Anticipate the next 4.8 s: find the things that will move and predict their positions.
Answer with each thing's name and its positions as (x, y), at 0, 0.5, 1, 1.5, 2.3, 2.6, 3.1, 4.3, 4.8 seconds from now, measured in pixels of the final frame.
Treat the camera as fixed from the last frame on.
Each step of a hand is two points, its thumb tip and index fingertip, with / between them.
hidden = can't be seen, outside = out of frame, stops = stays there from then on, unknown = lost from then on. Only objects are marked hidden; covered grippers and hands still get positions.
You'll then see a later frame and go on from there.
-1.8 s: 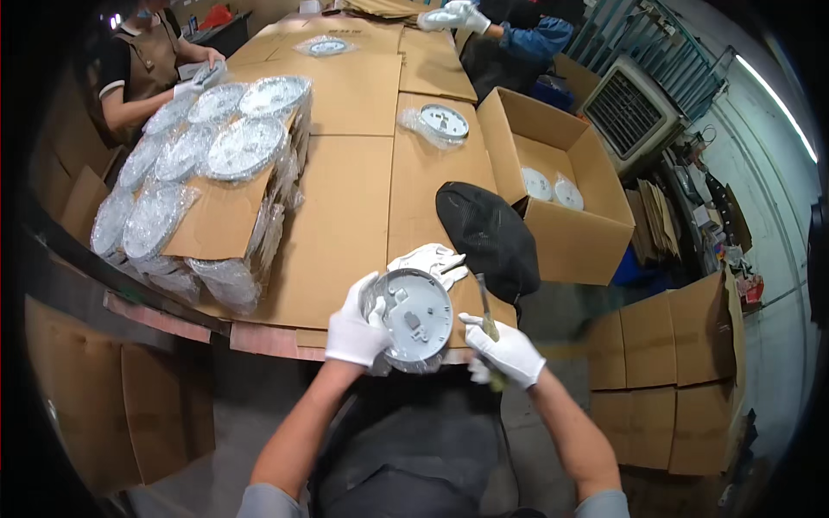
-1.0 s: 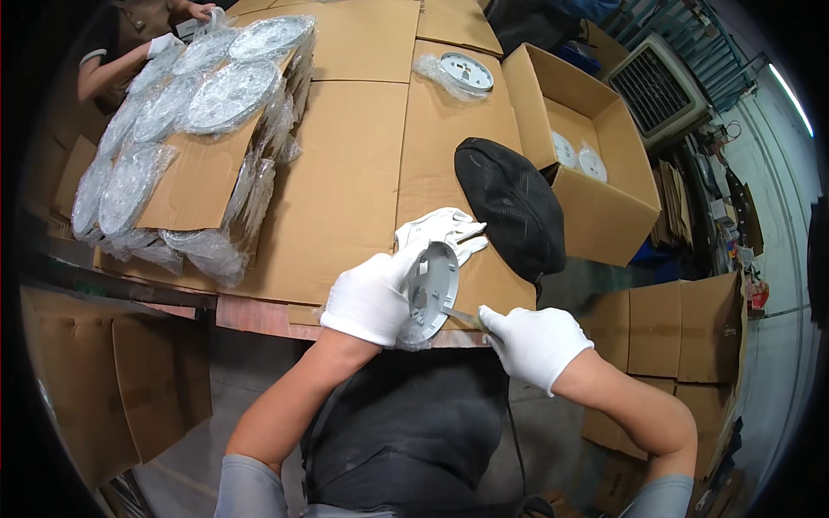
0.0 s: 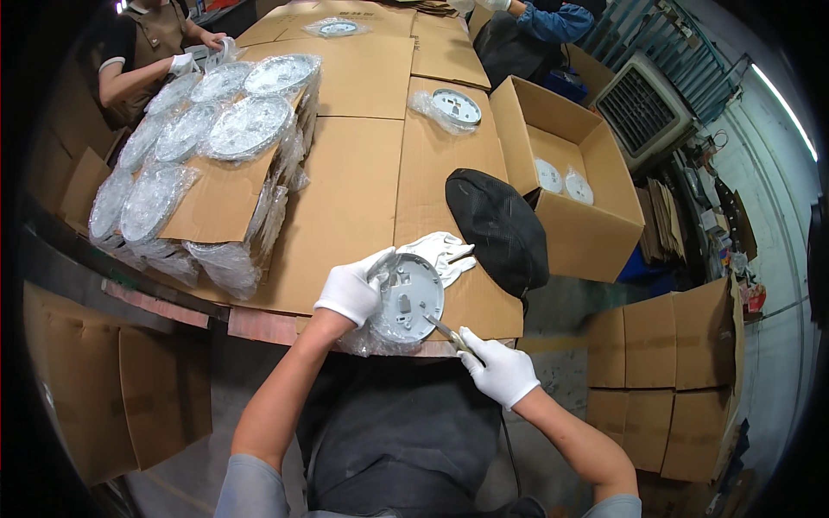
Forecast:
round gray metal plate: (405, 298) (422, 304) (414, 299) (413, 292) (417, 317) (410, 312) (400, 310) stops
clear bubble wrap bag: (369, 337) (396, 340) (389, 335) (356, 325) (380, 349) (373, 345) (357, 335) (359, 331) (412, 360)
left hand: (376, 275)/(388, 252) (399, 294)/(419, 260) (384, 283)/(405, 252) (393, 314)/(375, 277) (398, 306)/(418, 275) (391, 285)/(405, 272) (369, 279)/(389, 263) (384, 273)/(396, 264) (384, 327)/(351, 292)
right hand: (464, 359)/(464, 332) (477, 346)/(475, 327) (477, 353)/(472, 335) (456, 359)/(459, 334) (485, 347)/(488, 326) (478, 350)/(483, 332) (480, 349)/(481, 330) (473, 356)/(472, 337) (463, 358)/(465, 337)

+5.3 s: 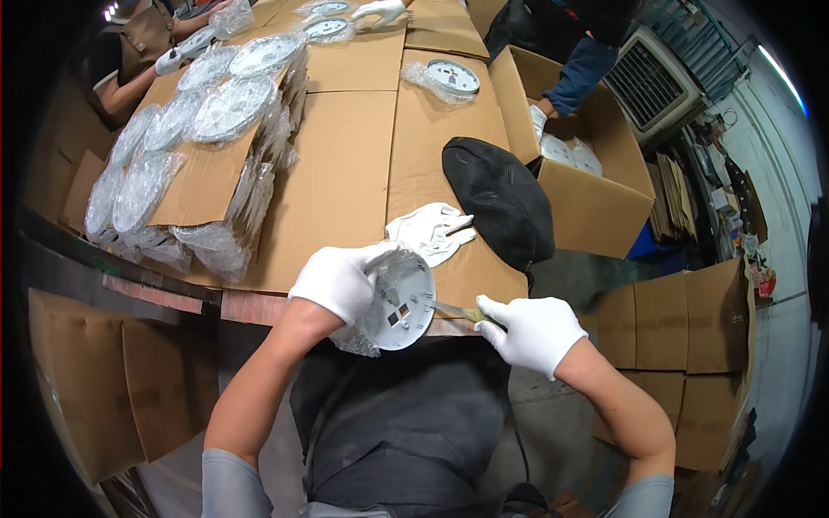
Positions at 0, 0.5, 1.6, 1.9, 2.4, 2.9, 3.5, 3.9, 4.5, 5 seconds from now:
clear bubble wrap bag: (355, 337) (366, 334) (353, 320) (359, 324) (358, 311) (393, 311) (352, 334) (363, 339) (341, 336) (344, 325)
scraper tool with greenish handle: (471, 315) (463, 313) (467, 322) (461, 319) (463, 325) (458, 328) (464, 320) (461, 327) (463, 338) (456, 336)
left hand: (365, 273)/(387, 248) (388, 295)/(397, 258) (373, 256)/(391, 244) (385, 272)/(404, 252) (379, 255)/(392, 240) (394, 311)/(346, 276) (365, 276)/(389, 246) (375, 293)/(401, 260) (365, 275)/(388, 254) (377, 260)/(394, 245)
right hand: (487, 326)/(488, 305) (479, 323)/(487, 315) (481, 331)/(482, 309) (472, 323)/(476, 315) (474, 334)/(472, 321) (464, 342)/(466, 326) (480, 332)/(480, 310) (476, 332)/(483, 323) (477, 354)/(479, 330) (468, 355)/(467, 329)

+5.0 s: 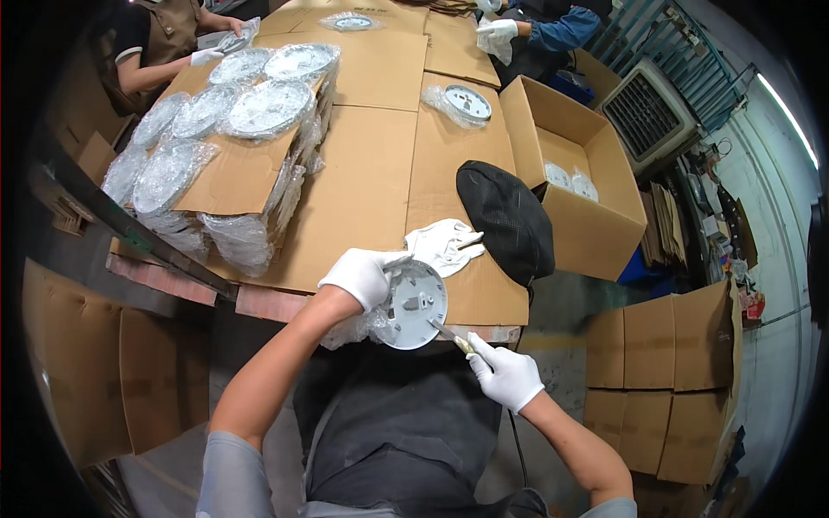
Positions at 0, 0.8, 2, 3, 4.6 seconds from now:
round gray metal plate: (408, 304) (406, 304) (396, 308) (395, 298) (459, 143)
clear bubble wrap bag: (356, 328) (360, 334) (347, 341) (341, 320) (449, 153)
scraper tool with greenish handle: (461, 343) (464, 338) (470, 327) (463, 319) (474, 295)
left hand: (392, 268)/(408, 255) (386, 283)/(402, 262) (371, 281)/(376, 262) (381, 266)/(393, 253) (443, 137)/(440, 112)
right hand: (472, 360)/(471, 337) (474, 348)/(476, 336) (482, 337)/(484, 314) (475, 330)/(471, 313) (471, 306)/(478, 288)

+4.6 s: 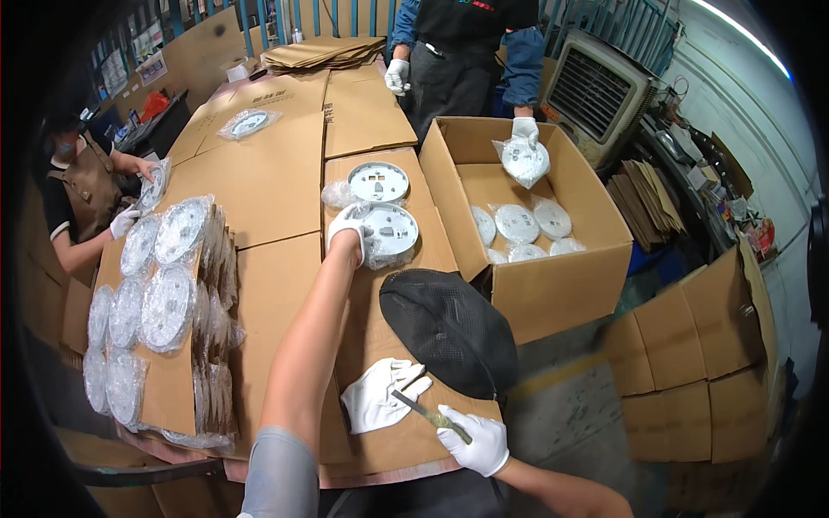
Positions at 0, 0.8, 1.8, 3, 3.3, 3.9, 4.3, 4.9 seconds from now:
round gray metal plate: (387, 232) (376, 208) stops
clear bubble wrap bag: (377, 253) (346, 223) stops
scraper tool with greenish handle: (438, 420) (436, 397) (410, 442) outside outside (543, 415) (433, 430) (441, 446)
round gray metal plate: (168, 306) (168, 306) (324, 482) (351, 470) (362, 464) (458, 465) (374, 444) (371, 423)
clear bubble wrap bag: (170, 310) (170, 310) (315, 482) (354, 488) (352, 490) (336, 459) (344, 456) (347, 426)
left hand: (367, 232)/(358, 201) (256, 259)/(239, 254) (365, 504)/(352, 507) (344, 479)/(308, 442) (343, 473)/(321, 446) (299, 451)/(305, 452) (326, 445)/(322, 431) (334, 433)/(331, 396)
right hand: (438, 431)/(442, 410) (446, 413)/(450, 394) (380, 459)/(380, 456) (388, 507)/(378, 494) (396, 501)/(395, 494) (487, 434)/(491, 425) (406, 449)/(413, 448) (457, 458)/(453, 433)

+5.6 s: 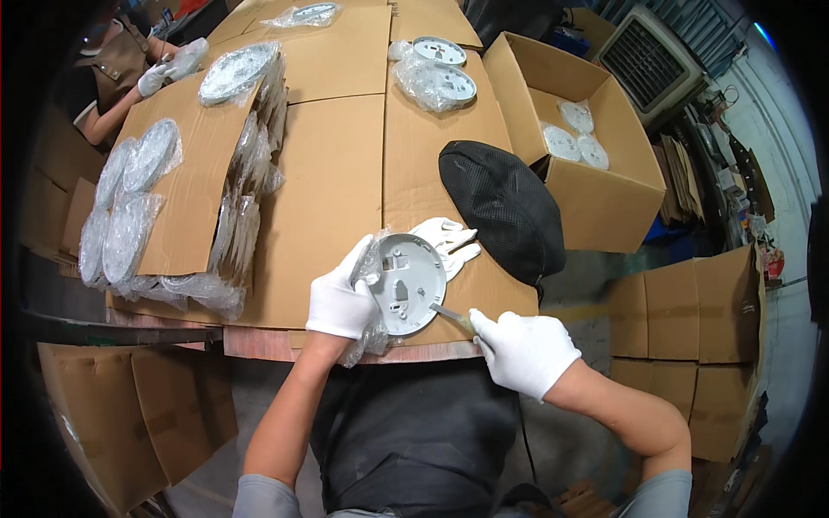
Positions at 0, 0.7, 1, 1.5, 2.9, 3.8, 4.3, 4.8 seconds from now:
clear bubble wrap bag: (368, 324) (370, 326) (386, 279) (370, 313) (411, 251) (377, 256) (390, 248) (369, 270)
left hand: (354, 279)/(367, 236) (361, 274)/(367, 235) (369, 282)/(379, 239) (354, 274)/(363, 234) (383, 258)/(404, 232) (376, 253)/(390, 231) (376, 256)/(391, 231) (360, 259)/(368, 235)
right hand: (492, 342)/(480, 314) (487, 331)/(483, 307) (483, 331)/(486, 319) (477, 344)/(474, 320) (490, 332)/(490, 311) (488, 328)/(488, 305) (484, 331)/(481, 311) (473, 340)/(472, 317)

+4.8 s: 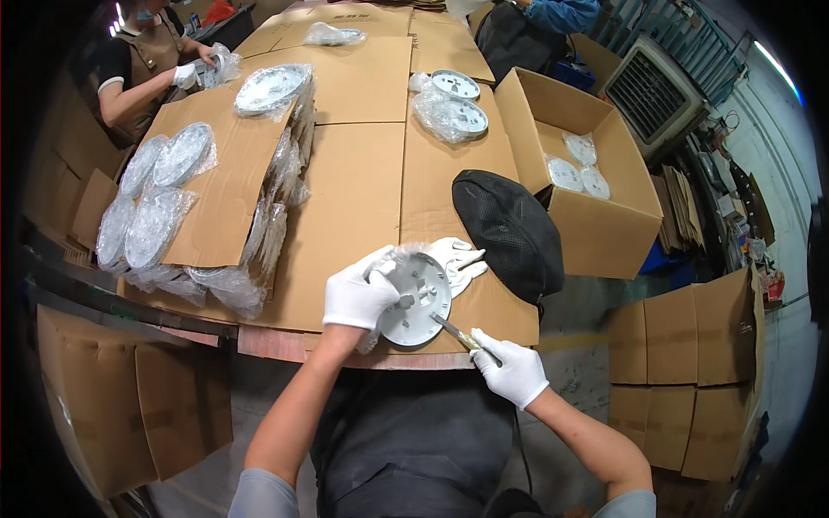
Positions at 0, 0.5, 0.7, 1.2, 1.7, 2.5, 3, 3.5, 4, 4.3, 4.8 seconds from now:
scraper tool with greenish handle: (465, 341) (466, 349) (488, 332) (479, 328) (470, 331) (475, 331) (465, 341) (463, 351) (480, 325) (468, 323) (462, 327)
round gray metal plate: (411, 298) (417, 299) (411, 314) (417, 308) (407, 302) (415, 303) (408, 301) (409, 299) (405, 307) (406, 306) (393, 301)
clear bubble wrap bag: (383, 285) (386, 290) (393, 278) (408, 265) (397, 269) (404, 265) (392, 268) (383, 296) (400, 276) (408, 272) (386, 268)
left hand: (376, 273)/(384, 252) (385, 310)/(364, 274) (373, 291)/(374, 257) (388, 288)/(407, 261) (374, 272)/(389, 258) (382, 273)/(397, 257) (363, 265)/(374, 255) (377, 305)/(358, 268) (391, 276)/(405, 260) (395, 271)/(407, 258) (364, 262)/(383, 254)
right hand: (477, 355)/(477, 334) (476, 361)/(483, 334) (497, 351)/(501, 324) (495, 339)/(496, 326) (485, 345)/(483, 327) (487, 337)/(498, 334) (478, 353)/(481, 338) (474, 363)/(479, 344) (491, 338)/(501, 332) (480, 332)/(496, 328) (476, 341)/(480, 326)

